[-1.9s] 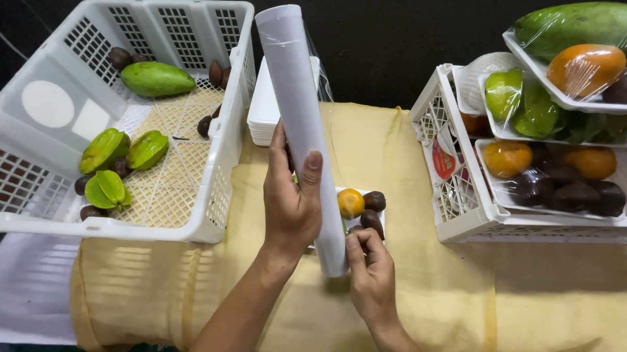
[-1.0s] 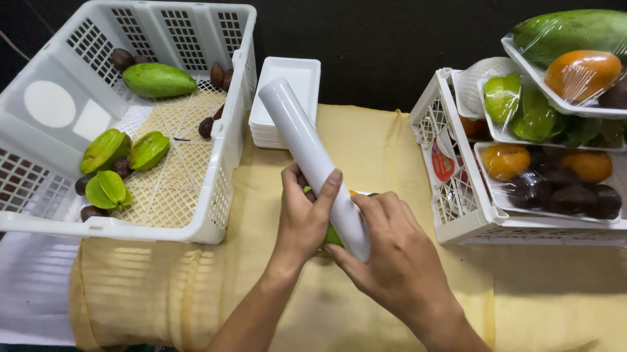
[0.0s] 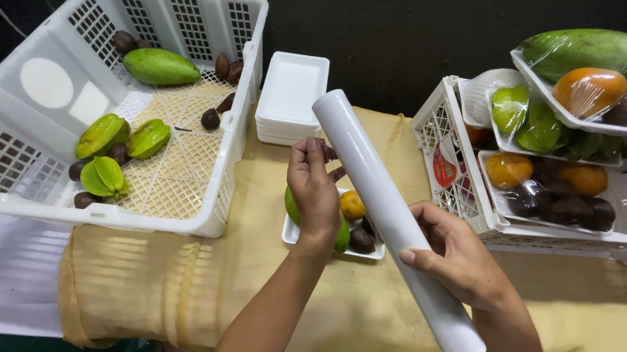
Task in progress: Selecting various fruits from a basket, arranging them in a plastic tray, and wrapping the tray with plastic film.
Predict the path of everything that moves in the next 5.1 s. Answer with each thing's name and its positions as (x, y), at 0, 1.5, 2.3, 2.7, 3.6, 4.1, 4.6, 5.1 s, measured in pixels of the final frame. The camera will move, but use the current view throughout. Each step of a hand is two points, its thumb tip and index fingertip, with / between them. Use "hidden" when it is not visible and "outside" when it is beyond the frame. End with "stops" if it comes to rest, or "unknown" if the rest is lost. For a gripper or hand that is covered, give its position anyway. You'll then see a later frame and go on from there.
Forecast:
roll of plastic film: (394, 219) (422, 183) (434, 170) (443, 167) (428, 171) (447, 160) (488, 155) (431, 200)
left hand: (311, 142)/(325, 148) (368, 166)/(409, 169) (375, 181)/(422, 180) (384, 188)/(381, 213) (360, 186)/(380, 198) (414, 233)/(414, 239) (404, 233)/(401, 236) (373, 126)/(431, 120)
right hand: (403, 253)/(394, 223) (420, 231)/(418, 186) (428, 212)/(432, 179) (429, 211)/(452, 169) (412, 206)/(434, 173) (429, 198)/(456, 156) (455, 192)/(495, 145) (414, 240)/(429, 190)

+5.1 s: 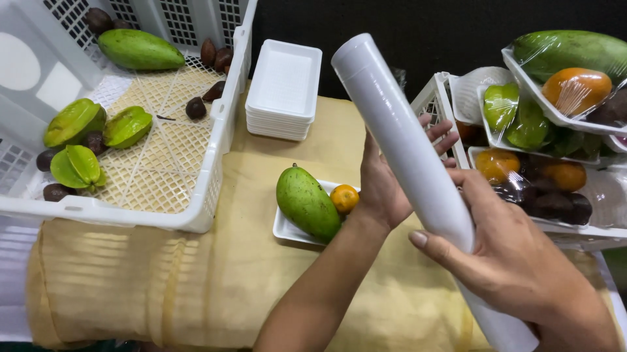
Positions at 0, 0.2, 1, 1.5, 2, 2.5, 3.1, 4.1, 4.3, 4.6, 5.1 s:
roll of plastic film: (433, 196) (422, 207) (450, 191) (468, 175) (480, 174) (483, 153) (436, 173) (372, 194) (390, 197) (399, 201) (388, 213)
left hand: (373, 119)/(431, 115) (386, 120)/(409, 113) (339, 124)/(359, 132) (415, 241)/(445, 204) (446, 257)/(438, 239) (432, 257)/(432, 241) (394, 171)/(417, 199) (245, 182)/(244, 202) (244, 180)/(242, 197) (238, 171)/(240, 188) (245, 179)/(239, 187)
right hand: (416, 236)/(430, 186) (408, 248)/(421, 194) (435, 235)/(459, 183) (459, 215)/(463, 174) (469, 217)/(474, 174) (456, 193)/(499, 146) (424, 209)/(437, 163) (361, 225)/(362, 214) (375, 234)/(370, 224) (396, 231)/(378, 220) (392, 237)/(380, 226)

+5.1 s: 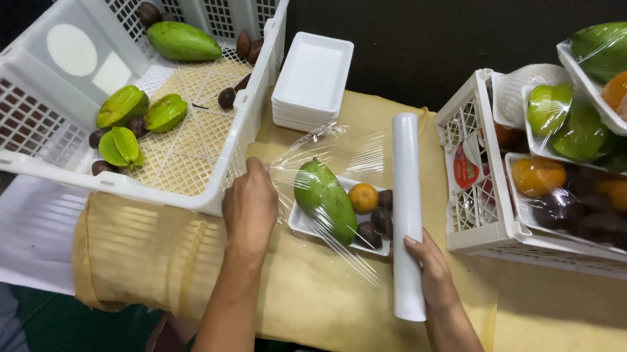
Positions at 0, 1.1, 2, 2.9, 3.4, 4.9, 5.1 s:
roll of plastic film: (408, 215) (412, 224) (423, 218) (430, 219) (427, 223) (402, 250) (394, 249)
white tray of mixed fruit: (342, 212) (342, 212) (345, 212) (343, 219) (334, 212) (389, 231) (382, 231)
left hand: (264, 169)/(259, 176) (308, 192)/(294, 166) (321, 187)/(317, 181) (302, 203)/(319, 188) (286, 200)/(306, 183) (311, 194)/(380, 204) (317, 196)/(377, 204)
right hand: (409, 241)/(398, 228) (406, 246)/(406, 240) (416, 252)/(416, 233) (420, 255)/(422, 232) (440, 240)/(407, 241) (458, 220)/(444, 210) (449, 219)/(445, 212)

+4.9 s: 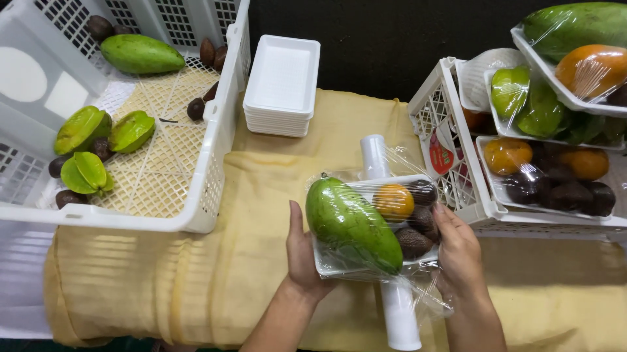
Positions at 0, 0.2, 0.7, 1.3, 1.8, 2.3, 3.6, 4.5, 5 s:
roll of plastic film: (389, 244) (381, 245) (359, 251) (333, 257) (302, 244) (281, 231) (285, 230) (284, 230) (279, 231)
white tray of mixed fruit: (374, 227) (367, 227) (375, 224) (371, 226) (376, 222) (370, 221) (355, 222) stops
left hand: (293, 201)/(363, 202) (299, 202)/(359, 202) (322, 191)/(355, 189) (318, 211)/(335, 199) (312, 204)/(313, 188) (292, 188)/(288, 177) (303, 175)/(288, 144) (298, 174)/(292, 138) (287, 168)/(286, 131)
right hand: (438, 208)/(424, 200) (429, 209)/(425, 201) (436, 212)/(426, 206) (433, 213)/(425, 206) (436, 211)/(423, 203) (421, 213)/(421, 209) (297, 150)/(300, 151) (316, 137)/(325, 122) (306, 178)/(306, 181)

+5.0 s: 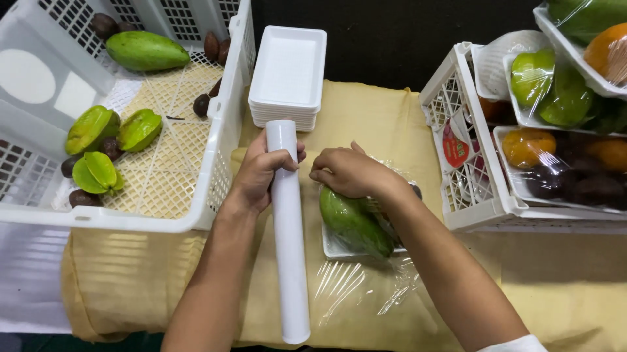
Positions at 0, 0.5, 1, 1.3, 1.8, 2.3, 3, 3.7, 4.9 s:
roll of plastic film: (288, 230) (284, 233) (168, 241) (137, 342) (153, 351) (441, 185) (439, 192) stops
white tray of mixed fruit: (366, 220) (361, 224) (361, 229) (354, 237) (356, 238) (356, 238) (355, 236) (369, 227) (325, 188)
left hand: (295, 165)/(293, 126) (285, 165)/(284, 101) (128, 274)/(32, 64) outside/(17, 286) outside (315, 188)/(292, 140) (301, 218)/(304, 208) (267, 191)/(321, 188) (299, 168)/(306, 148)
right hand: (315, 175)/(315, 177) (314, 176)/(313, 183) (317, 170)/(331, 182) (318, 171)/(331, 182) (300, 214)/(280, 173) (426, 224)/(462, 180) (392, 255)/(421, 223) (404, 247)/(438, 222) (380, 170)/(382, 156)

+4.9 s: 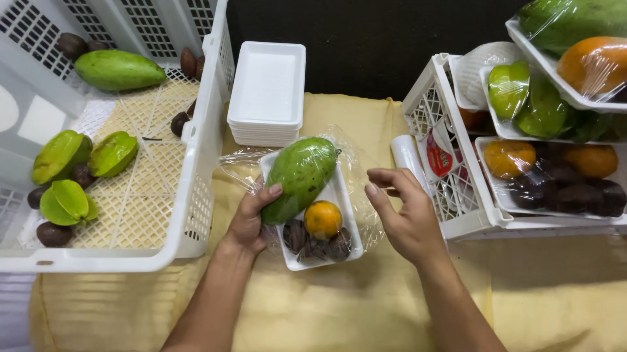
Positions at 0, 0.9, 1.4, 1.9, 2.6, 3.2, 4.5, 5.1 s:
white tray of mixed fruit: (311, 207) (318, 220) (325, 226) (334, 222) (316, 206) (317, 205) (339, 236) (373, 192)
left hand: (283, 188)/(289, 166) (297, 203)/(302, 171) (298, 207)/(310, 171) (306, 203)/(318, 175) (277, 193)/(293, 170) (277, 192)/(291, 171) (303, 198)/(325, 196) (326, 225)/(337, 194)
right hand: (365, 189)/(367, 173) (362, 174)/(359, 171) (375, 164)/(369, 170) (361, 172)/(350, 173) (382, 225)/(364, 229) (380, 230)/(378, 242) (366, 248)/(354, 223) (364, 221)/(378, 194)

